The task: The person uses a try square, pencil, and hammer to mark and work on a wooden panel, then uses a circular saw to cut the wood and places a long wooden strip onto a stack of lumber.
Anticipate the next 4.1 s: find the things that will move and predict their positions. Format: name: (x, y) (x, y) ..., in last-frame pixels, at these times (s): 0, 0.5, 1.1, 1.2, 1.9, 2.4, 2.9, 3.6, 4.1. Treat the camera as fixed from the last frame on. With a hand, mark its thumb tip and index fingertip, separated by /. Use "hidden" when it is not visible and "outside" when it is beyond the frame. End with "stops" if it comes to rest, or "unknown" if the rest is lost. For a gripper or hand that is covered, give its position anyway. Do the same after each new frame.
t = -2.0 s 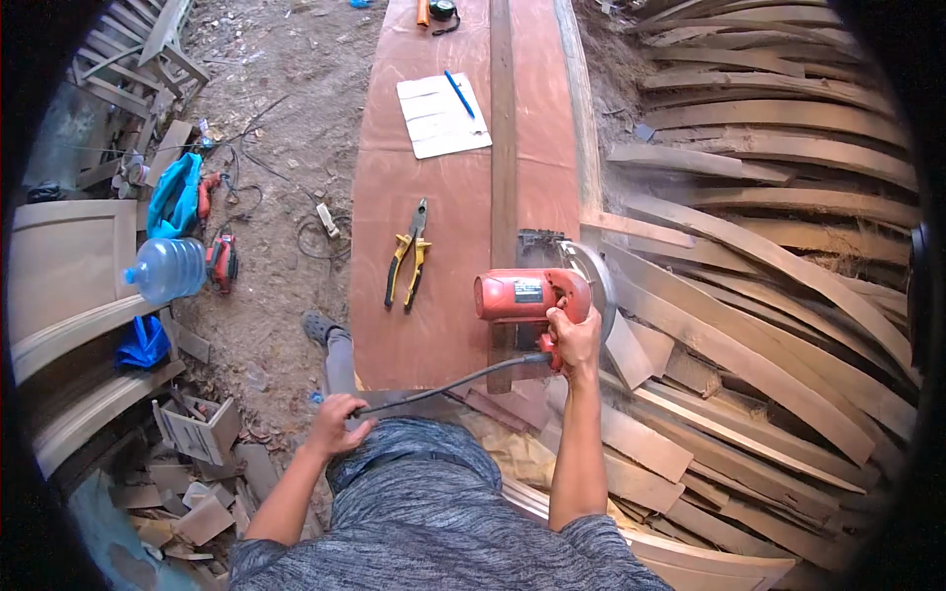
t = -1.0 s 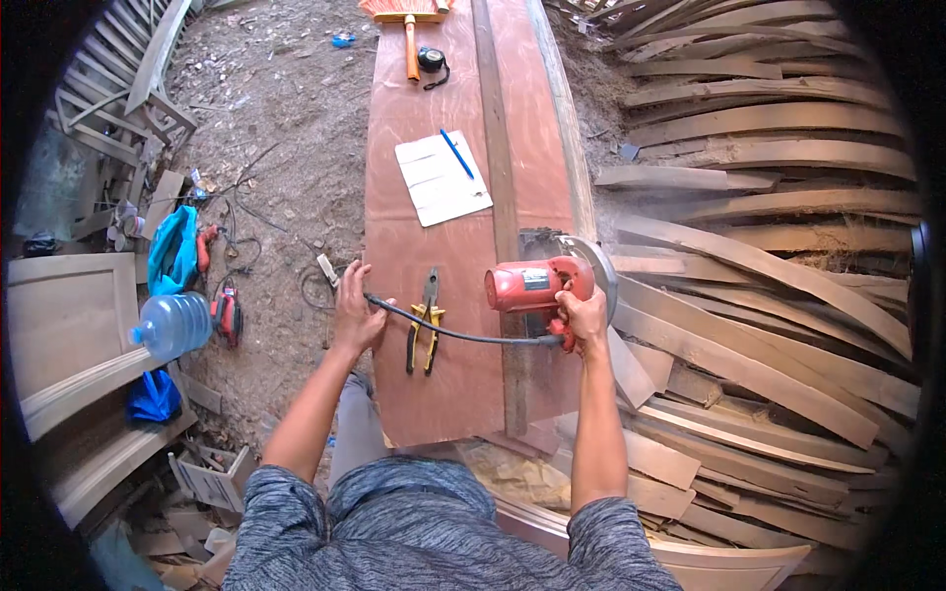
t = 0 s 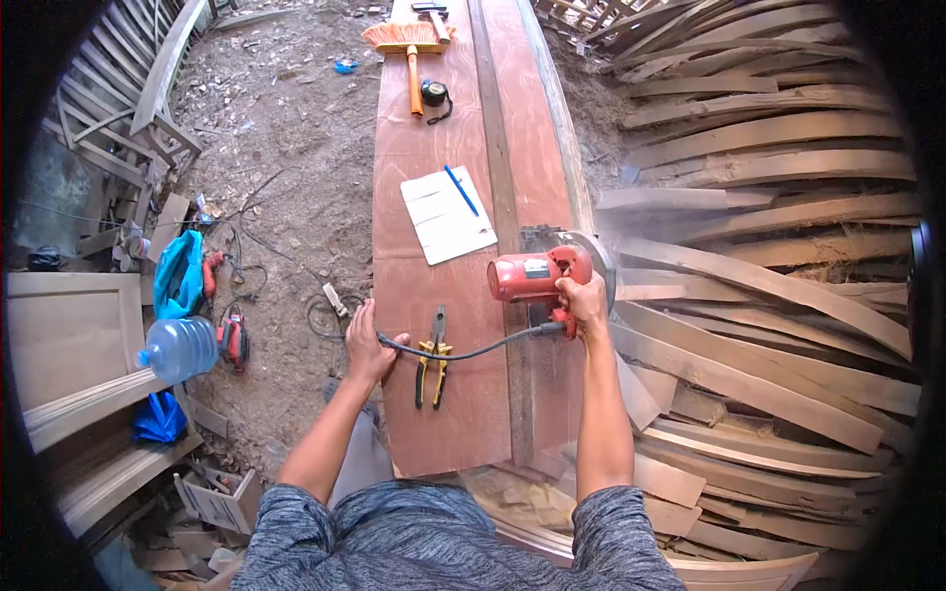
red circular saw: (553, 275) (549, 246) (547, 215) (542, 213) (540, 185) (536, 167) (536, 149) (530, 132) (524, 111)
black power cord: (458, 356) (445, 314) (460, 276) (457, 277) (449, 265) (446, 234) (449, 201) (426, 182) (435, 100)
left hand: (405, 338)/(369, 300) (389, 310)/(366, 285) (401, 252)/(373, 223) (400, 252)/(372, 224) (401, 252)/(375, 225) (384, 237)/(365, 208) (387, 181)/(373, 149) (359, 163)/(338, 162) (388, 64)/(368, 62)
right hand: (559, 281)/(564, 278) (557, 248)/(561, 248) (557, 214)/(560, 214) (555, 209)/(556, 210) (552, 181)/(554, 181) (545, 169)/(547, 166) (538, 147)/(542, 147) (536, 139)/(539, 141) (531, 117)/(534, 119)

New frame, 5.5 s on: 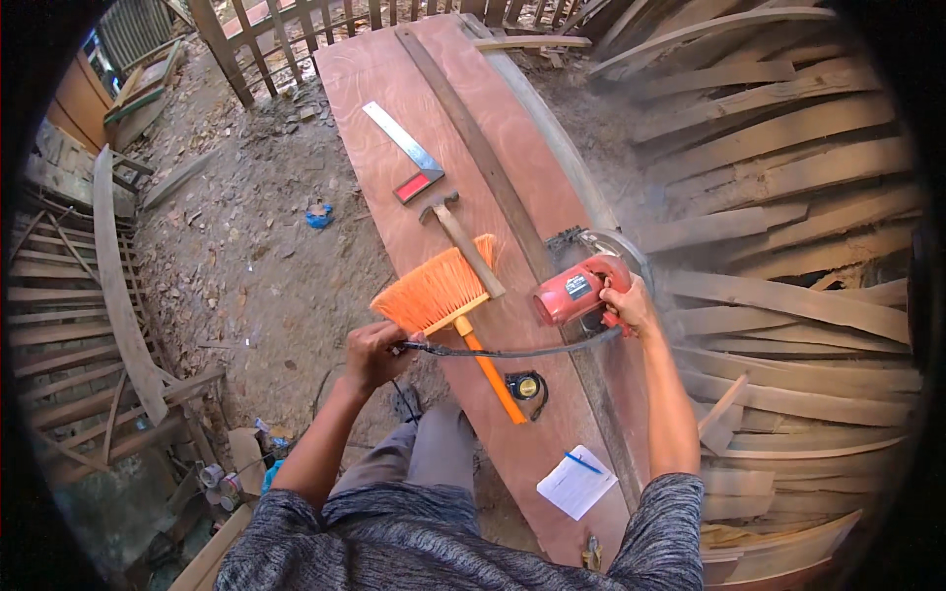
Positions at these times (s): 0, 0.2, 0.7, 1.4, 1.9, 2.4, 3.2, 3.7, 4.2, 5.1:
red circular saw: (591, 285) (588, 275) (576, 252) (556, 208) (537, 176) (520, 143) (492, 96) (475, 74) (466, 56) (443, 31)
black power cord: (503, 353) (497, 341) (489, 309) (464, 258) (446, 217) (432, 187) (405, 146) (391, 124) (377, 104) (365, 82)
left hand: (420, 337)/(398, 345) (413, 322)/(391, 332) (398, 283)/(374, 289) (376, 219)/(350, 224) (365, 183)/(340, 188) (351, 159)/(331, 164) unknown
right hand: (603, 292)/(609, 290) (599, 282)/(605, 280) (587, 268)/(586, 263) (561, 224)/(559, 202) (546, 188)/(543, 174) (531, 153)/(526, 140) (504, 104)/(497, 90) (482, 78)/(483, 72) (467, 60)/(472, 54) (446, 33)/(449, 32)

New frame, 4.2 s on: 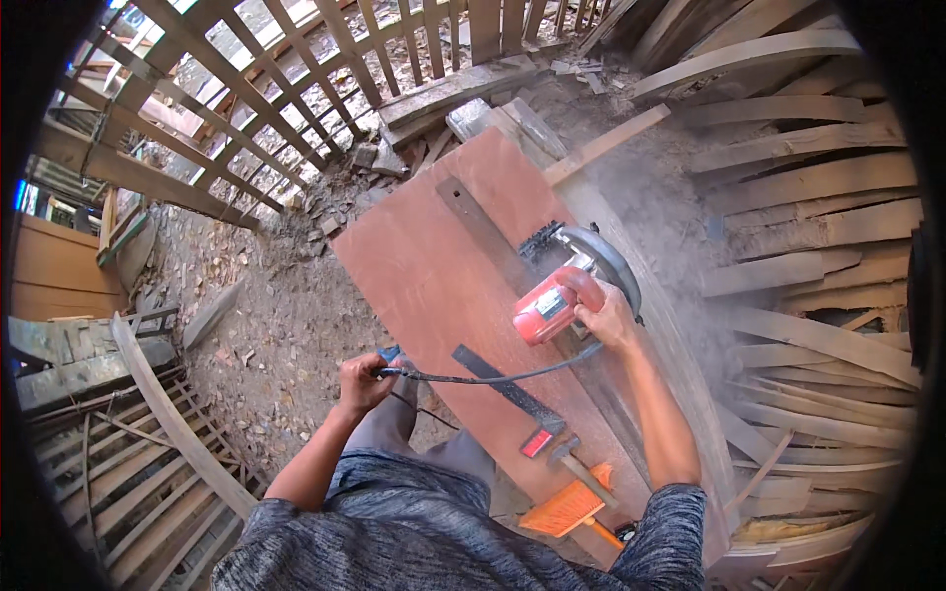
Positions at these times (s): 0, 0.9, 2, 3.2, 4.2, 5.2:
red circular saw: (571, 293) (519, 227) (459, 158) (401, 102) outside outside
black power cord: (485, 381) (455, 344) (430, 305) (400, 250) (450, 536) (423, 530)
left hand: (399, 364)/(379, 374) (365, 336)/(347, 347) (342, 312)/(329, 322) (335, 302)/(321, 317) (417, 459)/(419, 440) (441, 508)/(450, 499)
right hand: (577, 309)/(575, 281) (538, 253)/(534, 233) (487, 184)/(480, 167) (435, 112)/(430, 103) outside outside

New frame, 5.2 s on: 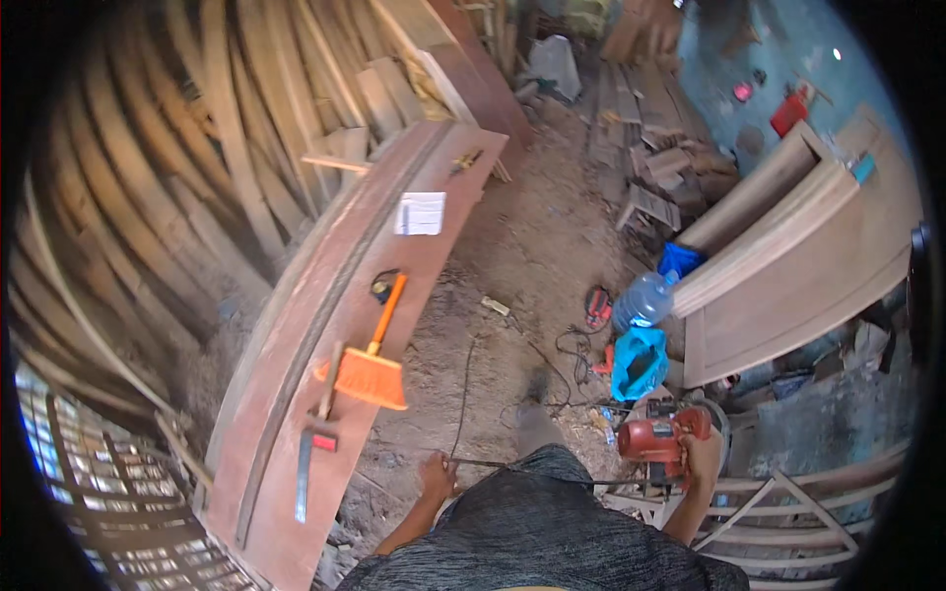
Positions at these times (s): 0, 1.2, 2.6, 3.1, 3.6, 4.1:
red circular saw: (668, 439) (649, 178) (616, 253) stops
black power cord: (495, 464) (564, 247) (562, 269) (507, 231) stops
left hand: (459, 463)/(449, 458) (516, 223)/(511, 232) (564, 234)/(558, 235) (529, 156)/(539, 167) (530, 268)/(522, 287) (559, 245)/(564, 255)
right hand: (687, 441)/(687, 425) (665, 171)/(661, 180) (598, 254)/(600, 253) (579, 205)/(579, 206) (588, 206)/(586, 209) (450, 123)/(445, 119)

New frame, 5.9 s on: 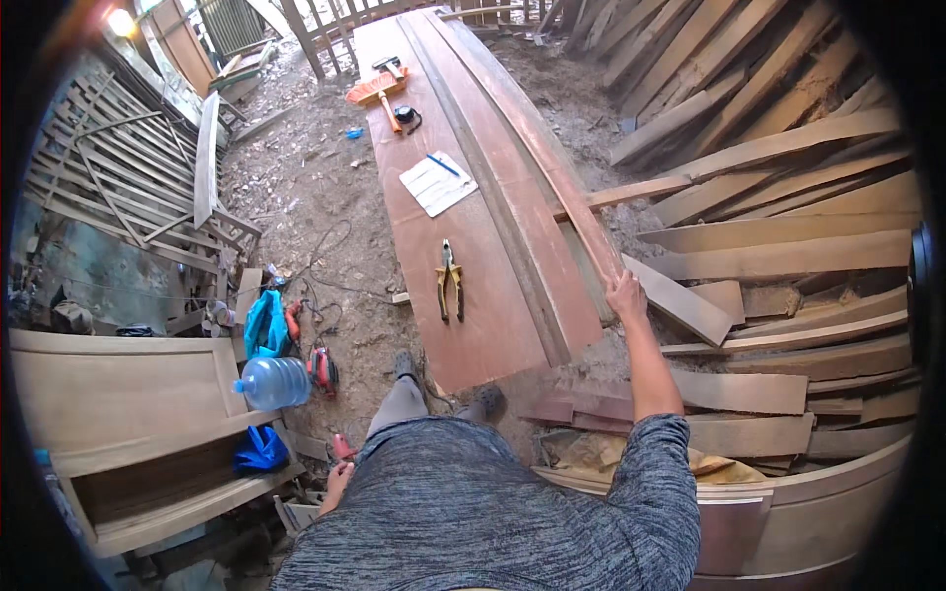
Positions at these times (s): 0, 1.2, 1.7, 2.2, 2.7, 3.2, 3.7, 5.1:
long reddish plywood strips: (535, 136) (535, 165) (533, 170) (509, 181) (467, 180) (444, 176) (434, 173) (404, 135)
left hand: (355, 458)/(353, 457) (360, 458)/(356, 455) (360, 457)/(357, 452) (390, 395)/(388, 383) (498, 338)/(496, 330) (481, 345)/(480, 333) (468, 350)/(474, 341) (409, 140)/(438, 157)
right hand: (610, 279)/(626, 273) (588, 293)/(584, 290) (579, 293)/(574, 294) (546, 279)/(534, 293) (494, 271)/(481, 292) (479, 269)/(465, 292) (471, 274)/(457, 297) (419, 300)/(444, 313)

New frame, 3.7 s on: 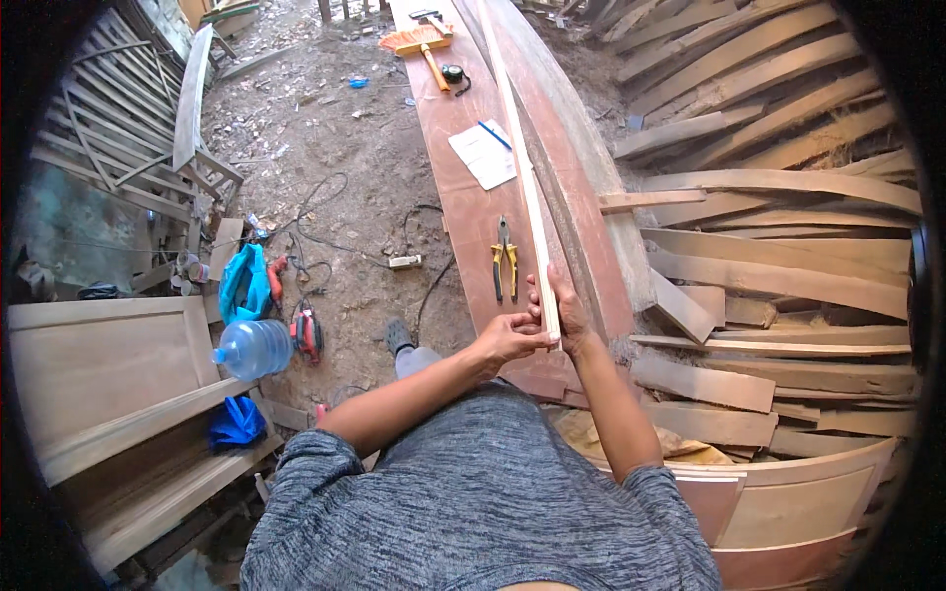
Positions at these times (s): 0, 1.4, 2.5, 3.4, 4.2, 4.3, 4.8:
long reddish plywood strips: (519, 148) (458, 89) (585, 186) (600, 277) (696, 349) (706, 337) (773, 448)
left hand: (554, 337)/(548, 327) (467, 102)/(492, 126) (524, 281)/(614, 313) (624, 262)/(624, 281) (611, 388)/(636, 361) (592, 398)/(621, 383) (602, 398)/(639, 367)
right hand: (558, 262)/(530, 280) (491, 279)/(514, 295) (523, 532)/(552, 530) (504, 492)/(534, 485) (675, 477)/(756, 440) (692, 465)/(774, 414) (759, 440)/(779, 419)

